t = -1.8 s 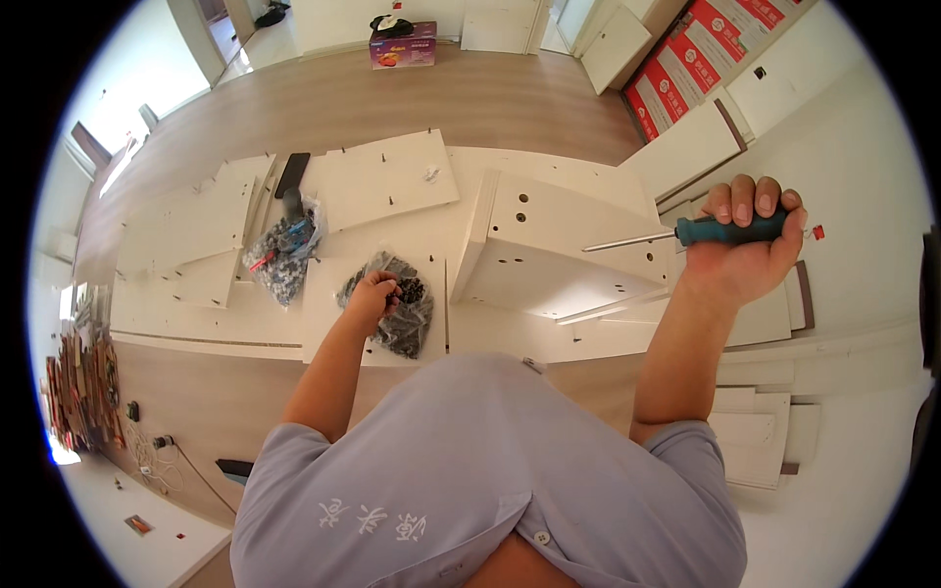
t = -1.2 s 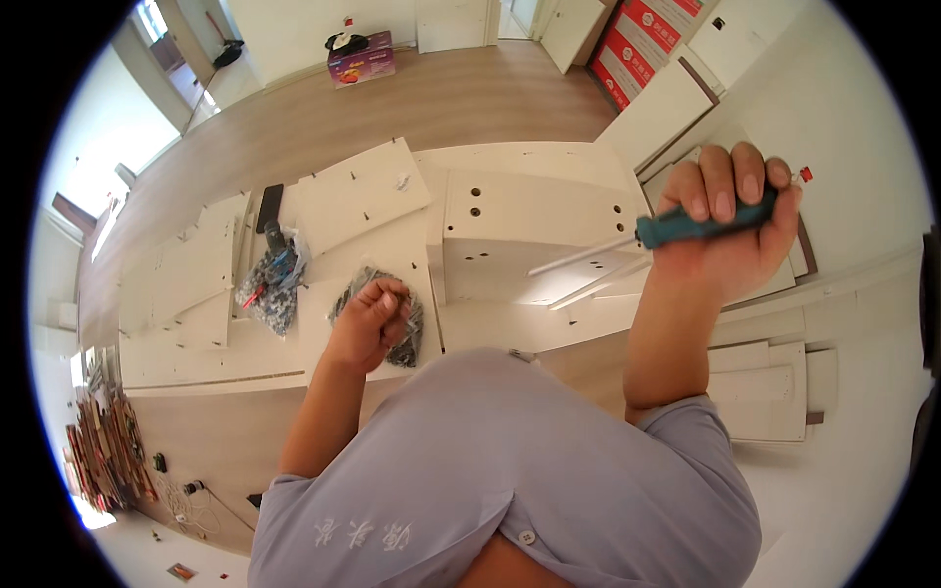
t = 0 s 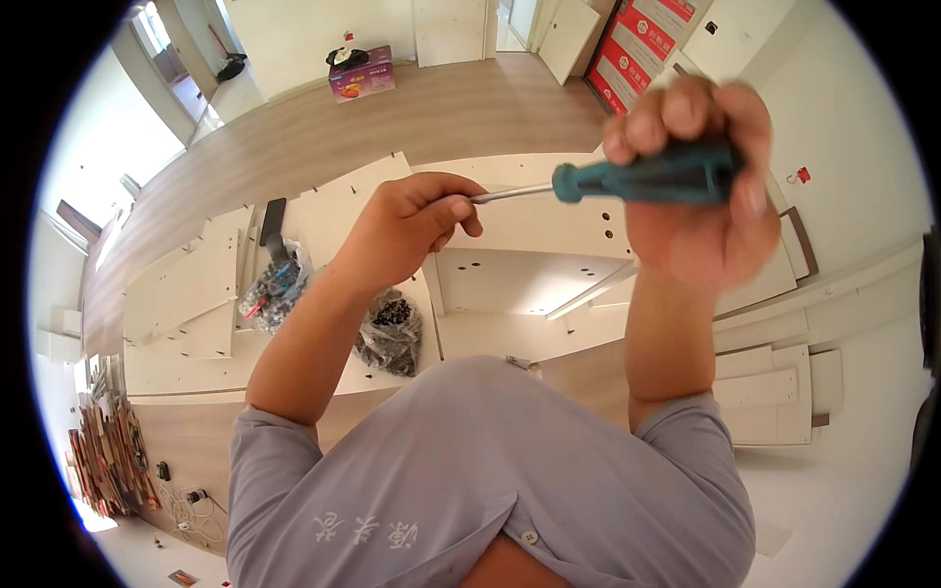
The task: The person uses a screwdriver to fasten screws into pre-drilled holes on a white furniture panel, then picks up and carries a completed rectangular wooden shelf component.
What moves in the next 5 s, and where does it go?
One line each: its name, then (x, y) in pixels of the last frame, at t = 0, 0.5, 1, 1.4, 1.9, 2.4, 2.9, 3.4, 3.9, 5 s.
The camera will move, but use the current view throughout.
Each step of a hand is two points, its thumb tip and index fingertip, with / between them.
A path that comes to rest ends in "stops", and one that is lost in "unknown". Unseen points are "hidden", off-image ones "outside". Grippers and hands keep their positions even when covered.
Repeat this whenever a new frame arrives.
teal-handled screwdriver: (603, 181) (461, 133) (458, 121) (466, 123) (484, 135) (753, 227) (755, 252) (757, 275) (749, 294) (724, 205)
handful of small black fasteners: hidden hidden hidden hidden hidden (353, 333) (500, 352) (590, 348) (607, 332) hidden
left hand: (462, 201)/(479, 198) (467, 196)/(470, 196) (469, 191)/(468, 193) (471, 191)/(468, 194) (470, 187)/(472, 186) (339, 308)/(357, 311) (495, 327)/(507, 323) (577, 325)/(593, 332) (589, 310)/(608, 312) (615, 247)/(599, 244)
right hand: (764, 202)/(716, 84) (447, 63)/(423, 67) (439, 68)/(433, 46) (453, 44)/(414, 67) (481, 38)/(468, 51) (848, 218)/(842, 209) (815, 229)/(813, 227) (815, 228)/(816, 236) (821, 280)/(807, 283) (720, 188)/(730, 160)

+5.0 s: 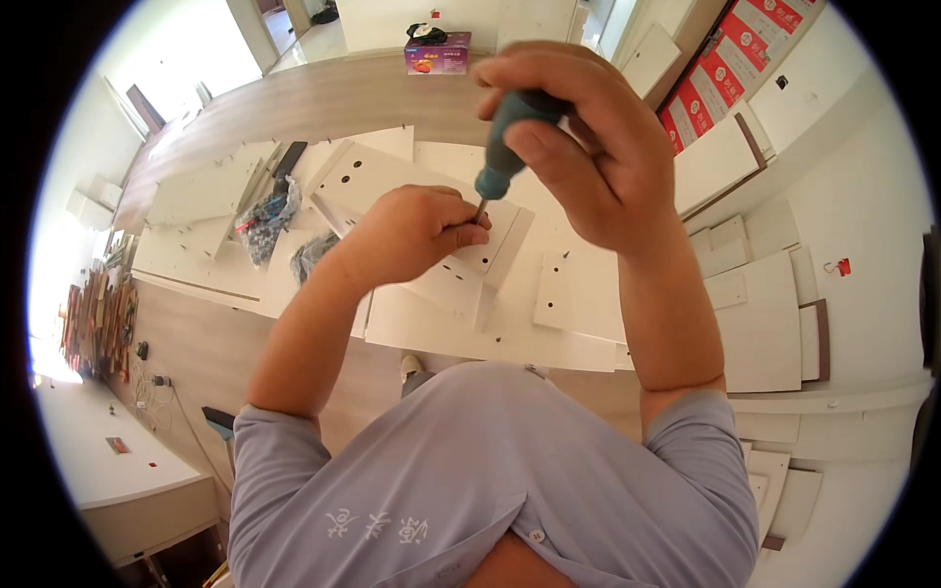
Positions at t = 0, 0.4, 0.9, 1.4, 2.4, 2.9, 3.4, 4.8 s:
teal-handled screwdriver: (504, 154) (475, 137) (452, 96) (487, 74) (606, 133) (630, 152) (485, 146) (441, 162)
handful of small black fasteners: hidden hidden hidden hidden (445, 191) (460, 205) hidden hidden
left hand: (481, 233)/(472, 229) (477, 230)/(477, 224) (473, 228)/(472, 224) (479, 221)/(482, 220) (440, 194)/(447, 176) (481, 215)/(481, 200) (488, 199)/(481, 202) (492, 215)/(484, 216)
right hand: (507, 132)/(498, 83) (514, 99)/(461, 56) (415, 111)/(413, 71) (434, 64)/(435, 53) (726, 46)/(692, 55) (736, 90)/(703, 58) (451, 61)/(470, 42) (437, 144)/(412, 137)

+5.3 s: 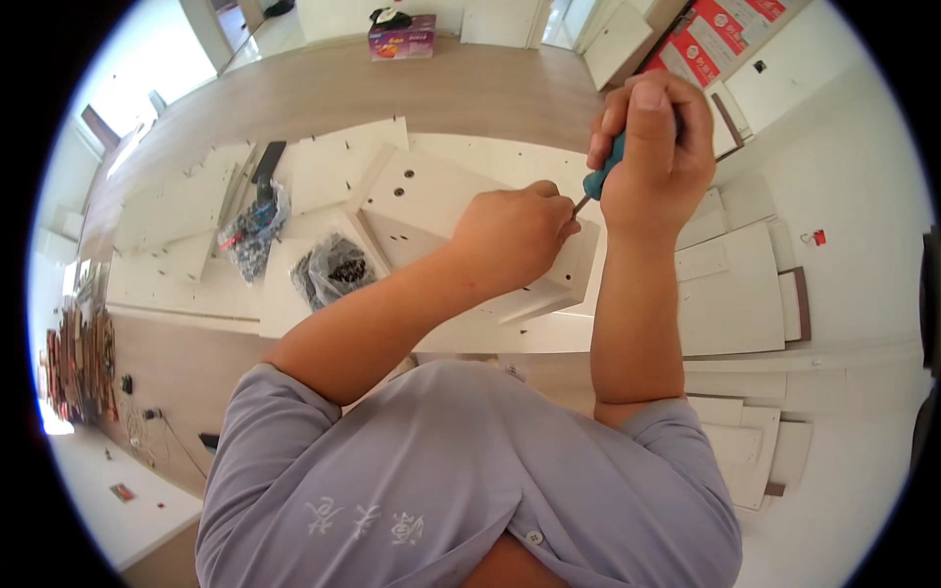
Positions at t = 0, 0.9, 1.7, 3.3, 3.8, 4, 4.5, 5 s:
teal-handled screwdriver: (600, 176) (565, 412) (277, 273) hidden hidden hidden hidden hidden
white assembled drawer box: (448, 228) (448, 228) (448, 228) (429, 556) outside outside outside (365, 587)
left hand: (568, 226)/(553, 224) (366, 294)/(359, 276) (284, 293)/(278, 286) (427, 423)/(436, 423) (414, 401)/(417, 396) (424, 421)/(428, 417) (406, 424)/(414, 416) (416, 465)/(424, 457)
right hand: (646, 82)/(629, 85) (611, 385)/(602, 388) (470, 227)/(480, 199) (434, 569)/(419, 569) outside outside outside outside

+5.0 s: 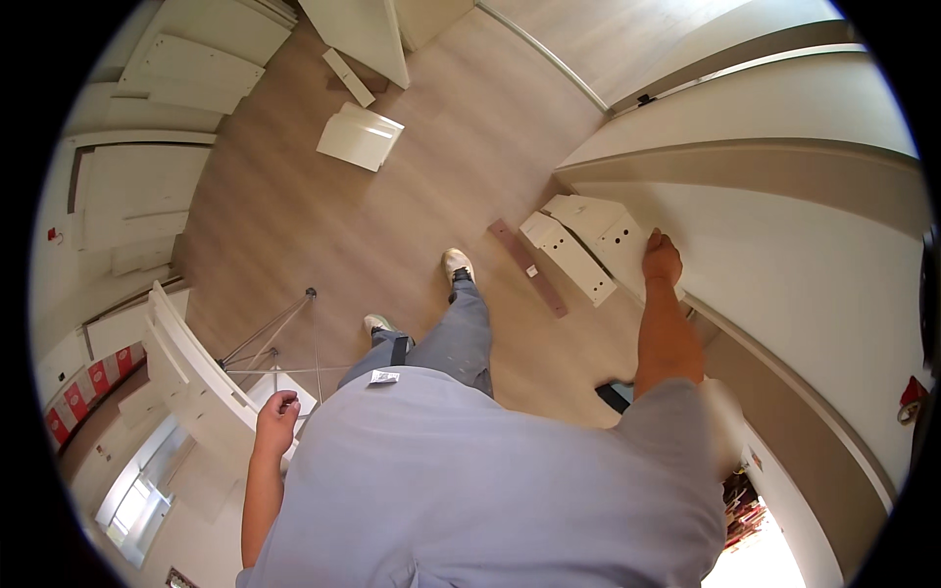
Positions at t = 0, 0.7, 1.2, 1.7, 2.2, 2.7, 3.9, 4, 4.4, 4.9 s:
small white drilled panel: hidden hidden (170, 364) (170, 364) (179, 347) (178, 371) (183, 410) stops
left hand: (297, 407)/(294, 398) (344, 421)/(350, 418) (323, 436)/(332, 431) (288, 461)/(290, 458) (267, 420)/(265, 434) (262, 412)/(260, 431) (273, 473)/(281, 483) (288, 475)/(298, 484) (288, 473)/(298, 477) (293, 490)/(301, 493)
right hand: (654, 229)/(656, 241) (363, 360)/(368, 354) (306, 355)/(309, 346) (229, 367)/(229, 359) (163, 321)/(155, 306) (160, 350)/(160, 337) (187, 334)/(183, 340) (191, 334)/(185, 340) (207, 347)/(197, 341) (209, 350)/(195, 342)

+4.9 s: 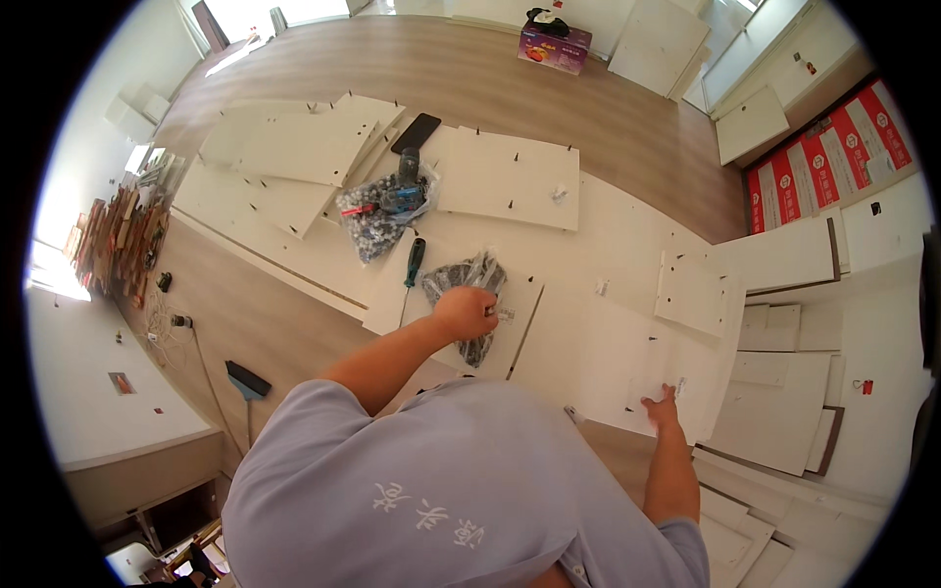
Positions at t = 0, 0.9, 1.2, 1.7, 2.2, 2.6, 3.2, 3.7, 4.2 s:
teal-handled screwdriver: (412, 272) (412, 272) (412, 272) (412, 272) (412, 272) (412, 272) (416, 265) (498, 228) (502, 230)
plastic bag of black fasteners: (468, 301) (498, 237) (495, 241) stops
left hand: (493, 317)/(481, 314) (478, 219)/(474, 209) (479, 208)/(475, 202) (494, 232)/(499, 218) (477, 210)/(479, 190) (414, 284)/(398, 270) (387, 287)/(385, 286) (450, 224)/(453, 220) (445, 237)/(454, 218)

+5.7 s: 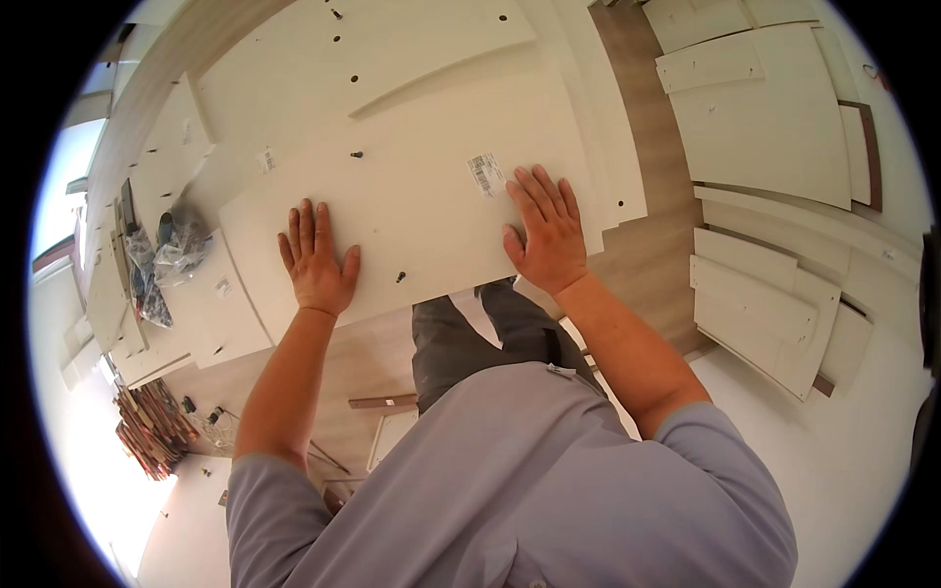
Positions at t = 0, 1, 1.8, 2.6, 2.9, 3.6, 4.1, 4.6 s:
right hand: (512, 227)/(512, 188) (512, 227)/(510, 190) (512, 227)/(510, 193) (512, 227)/(511, 195) (512, 225)/(511, 194) (525, 224)/(518, 192) (580, 265)/(586, 232) (630, 321)/(629, 313)

